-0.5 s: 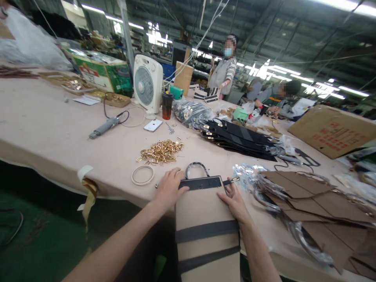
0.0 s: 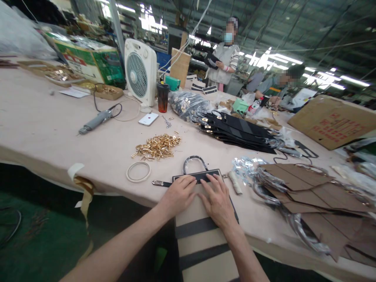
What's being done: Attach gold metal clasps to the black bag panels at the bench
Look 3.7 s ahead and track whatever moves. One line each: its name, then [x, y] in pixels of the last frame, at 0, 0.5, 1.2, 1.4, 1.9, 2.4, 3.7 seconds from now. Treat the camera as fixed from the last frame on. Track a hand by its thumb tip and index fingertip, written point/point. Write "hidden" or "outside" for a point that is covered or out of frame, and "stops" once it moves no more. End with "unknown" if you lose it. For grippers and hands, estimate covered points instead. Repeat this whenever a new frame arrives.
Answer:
black bag panel with handle and beige backing: [203, 226] [203, 224] [204, 224] [205, 223] [209, 216] [211, 215] [208, 229]
left hand: [195, 193]/[200, 183] [195, 191]/[199, 183] [203, 185]/[203, 179] [203, 185]/[203, 180] [208, 181]/[205, 179] [207, 182]/[204, 178] [205, 187]/[204, 176]
right hand: [203, 194]/[201, 180] [216, 186]/[218, 172] [217, 183]/[216, 174] [218, 183]/[217, 174] [220, 183]/[221, 173] [254, 174]/[251, 172] [209, 178]/[208, 178]

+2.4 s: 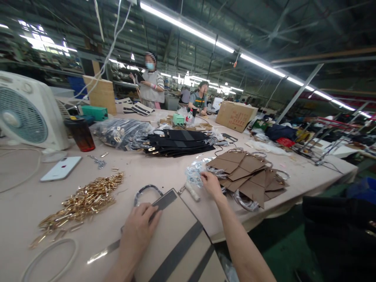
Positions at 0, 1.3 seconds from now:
black bag panel with handle and beige backing: [174, 248] [172, 269]
right hand: [201, 178]/[200, 176] [159, 209]/[159, 209]

